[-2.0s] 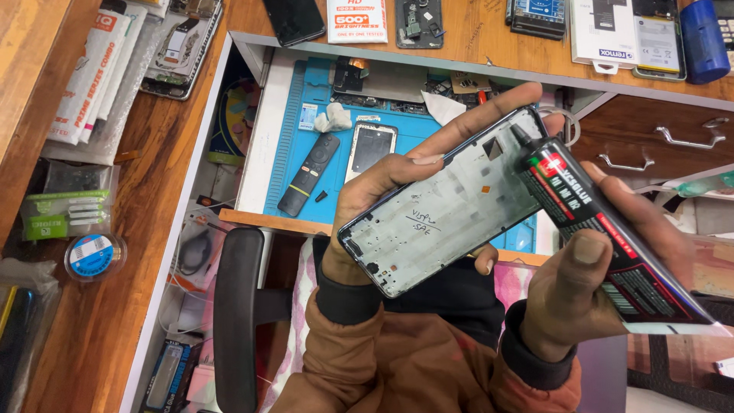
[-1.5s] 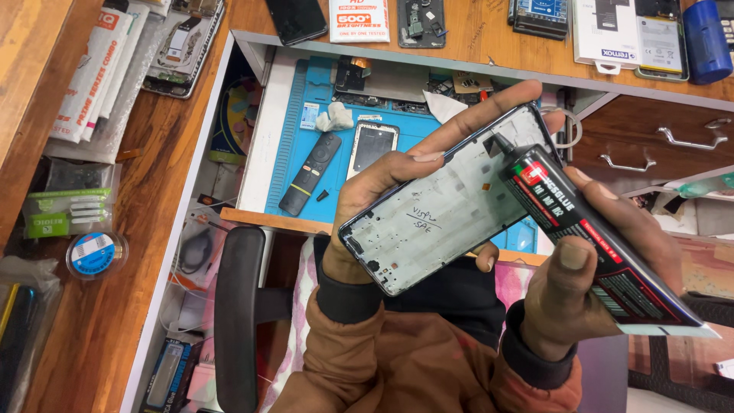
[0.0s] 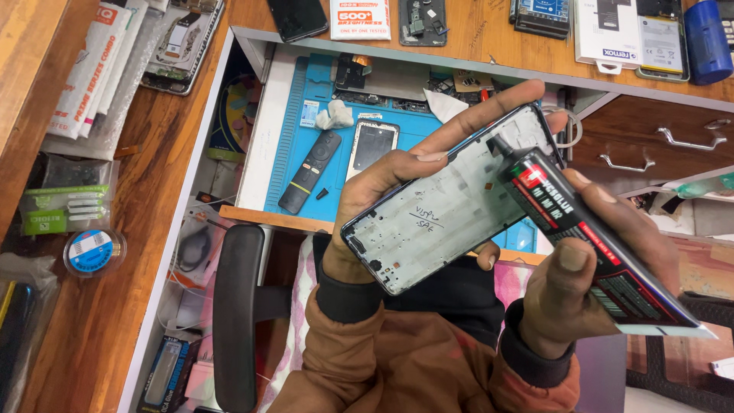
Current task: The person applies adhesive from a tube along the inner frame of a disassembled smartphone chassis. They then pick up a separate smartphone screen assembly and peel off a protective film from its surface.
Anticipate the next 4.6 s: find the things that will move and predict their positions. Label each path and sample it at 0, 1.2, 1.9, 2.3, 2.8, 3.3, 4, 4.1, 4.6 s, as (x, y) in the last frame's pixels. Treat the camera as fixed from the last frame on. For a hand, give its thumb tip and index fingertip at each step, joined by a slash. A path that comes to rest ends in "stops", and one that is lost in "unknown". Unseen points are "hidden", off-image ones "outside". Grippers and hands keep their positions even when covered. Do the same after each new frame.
black and red glue tube: (589, 241) (604, 235) (611, 232) (620, 230) (616, 233) (621, 231) stops
right hand: (576, 247)/(617, 210) (594, 241)/(637, 206) (601, 238)/(646, 200) (613, 236)/(651, 195) (605, 237)/(644, 200) (615, 234)/(653, 197) (623, 231)/(666, 198) (623, 232)/(666, 199) (624, 233)/(660, 201)

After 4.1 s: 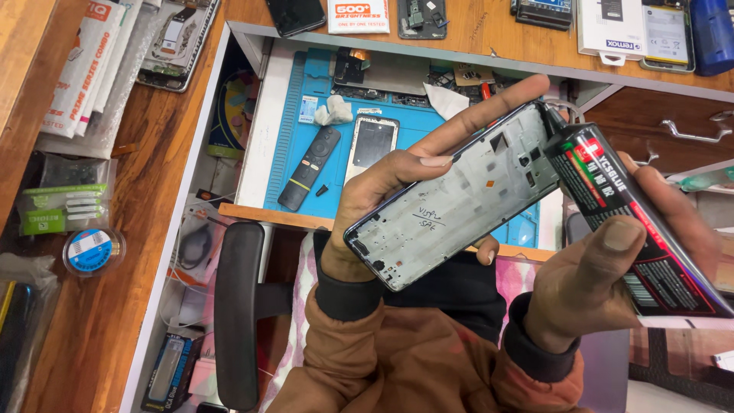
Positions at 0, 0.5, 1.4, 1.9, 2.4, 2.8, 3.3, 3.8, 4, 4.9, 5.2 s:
gray smartphone chassis frame: (455, 196) (457, 197) (455, 198) (454, 198) (464, 184) (474, 188) (481, 194) (480, 197) (481, 198) stops
black and red glue tube: (631, 224) (629, 226) (632, 230) (632, 236) (645, 219) (564, 230) (551, 228) (551, 231) (555, 230) stops
left hand: (430, 164)/(510, 106) (433, 166)/(512, 108) (433, 171)/(511, 108) (431, 169)/(514, 98) (392, 106)/(472, 63) (409, 106)/(494, 71) (421, 108)/(519, 106) (425, 110)/(516, 120) (423, 113)/(516, 120) (427, 112)/(524, 119) (427, 114)/(528, 123)
right hand: (627, 227)/(670, 193) (627, 228)/(664, 195) (626, 234)/(668, 203) (631, 232)/(668, 200) (662, 248)/(670, 193) (552, 242)/(601, 192) (536, 238)/(583, 185) (538, 238)/(584, 189) (544, 237)/(589, 188) (544, 235)/(582, 191) (549, 240)/(587, 192)

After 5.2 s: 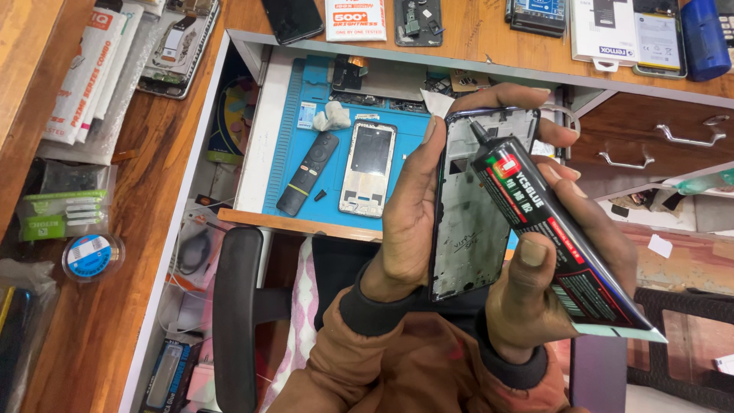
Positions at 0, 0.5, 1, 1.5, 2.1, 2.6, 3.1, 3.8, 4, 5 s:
black and red glue tube: (550, 236) (554, 234) (558, 230) (561, 231) (570, 226) (562, 226) (574, 222) stops
left hand: (422, 118)/(521, 127) (424, 116)/(521, 129) (419, 116)/(510, 130) (425, 116)/(512, 133) (424, 119)/(511, 128) (420, 118)/(512, 115) (427, 115)/(518, 105) (420, 116)/(517, 107) (421, 120)/(516, 109) (417, 126)/(512, 117)
right hand: (541, 242)/(580, 195) (545, 242)/(586, 193) (551, 235)/(589, 191) (554, 231)/(587, 191) (562, 228)/(597, 187) (557, 226)/(584, 189) (570, 223)/(594, 187) (575, 221)/(604, 188) (569, 227)/(600, 190) (585, 222)/(601, 187)

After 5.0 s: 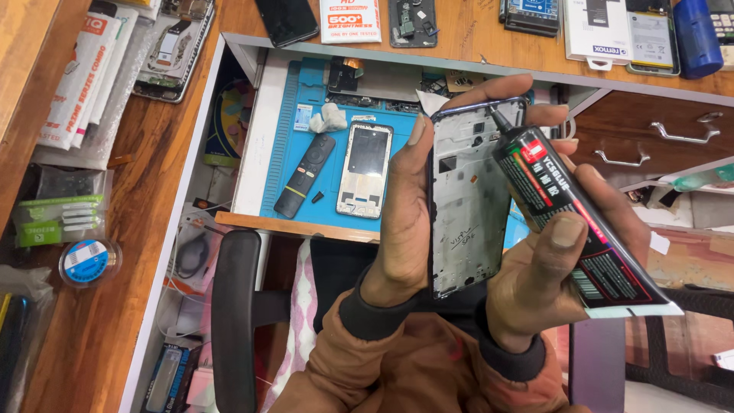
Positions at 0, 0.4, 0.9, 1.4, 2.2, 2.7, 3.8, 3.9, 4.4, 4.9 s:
gray smartphone chassis frame: (473, 196) (473, 195) (475, 196) (479, 192) (409, 194) (403, 190) (430, 202) (439, 208) (469, 222) (469, 223)
black and red glue tube: (572, 220) (582, 215) (582, 219) (584, 213) (577, 181) (574, 167) (587, 203) (587, 204) (587, 229) (573, 230)
left hand: (412, 126)/(506, 117) (415, 125)/(504, 117) (416, 129)/(506, 119) (420, 128)/(512, 114) (341, 133)/(410, 115) (326, 118)/(398, 109) (342, 119)/(434, 96) (355, 121)/(449, 107) (394, 135)/(500, 120) (393, 138)/(498, 126)
right hand: (579, 220)/(595, 185) (586, 215)/(604, 183) (590, 213)/(605, 182) (591, 214)/(608, 182) (572, 183)/(550, 159) (612, 198)/(584, 156) (644, 215)/(595, 172) (639, 218)/(590, 172) (608, 241)/(597, 186) (583, 240)/(590, 191)

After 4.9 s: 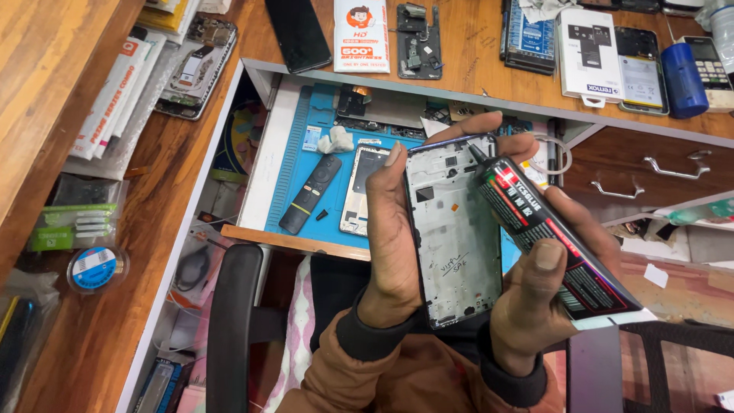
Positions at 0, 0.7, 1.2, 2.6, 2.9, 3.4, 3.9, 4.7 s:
right hand: (558, 248)/(567, 206) (560, 244)/(578, 208) (561, 238)/(575, 206) (554, 237)/(569, 214) (555, 241)/(572, 217) (556, 237)/(573, 209) (558, 234)/(572, 209) (562, 244)/(583, 217)

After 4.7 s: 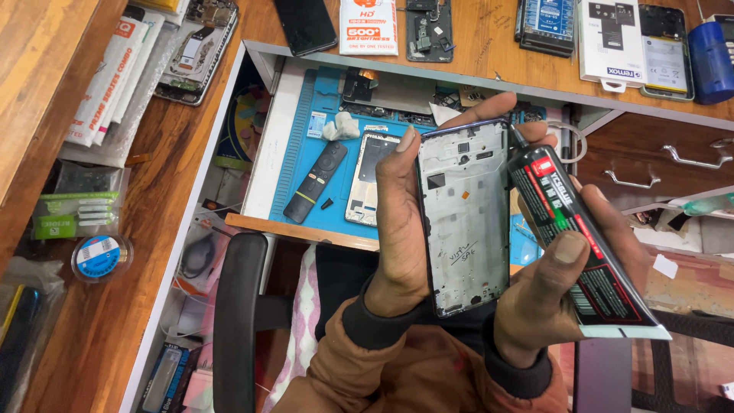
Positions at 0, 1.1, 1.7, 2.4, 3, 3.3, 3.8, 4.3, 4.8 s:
gray smartphone chassis frame: (466, 217) (564, 214) (547, 215) (487, 165) (484, 167) (485, 168) (486, 167) (489, 168) (492, 172)
black and red glue tube: (571, 240) (712, 195) (702, 160) (515, 257) (506, 248) (507, 251) (513, 248) (517, 246) (527, 244)
left hand: (402, 133)/(497, 126) (418, 134)/(551, 141) (491, 143)/(592, 141) (429, 126)/(509, 104) (430, 125)/(506, 115) (432, 128)/(510, 114) (432, 130)/(509, 119) (432, 134)/(506, 123) (437, 131)/(515, 120)
right hand: (580, 239)/(601, 211) outside/(701, 182) outside/(676, 162) (499, 247)/(521, 208) (490, 238)/(511, 203) (492, 239)/(512, 204) (496, 236)/(517, 205) (505, 235)/(524, 204) (511, 236)/(530, 207)

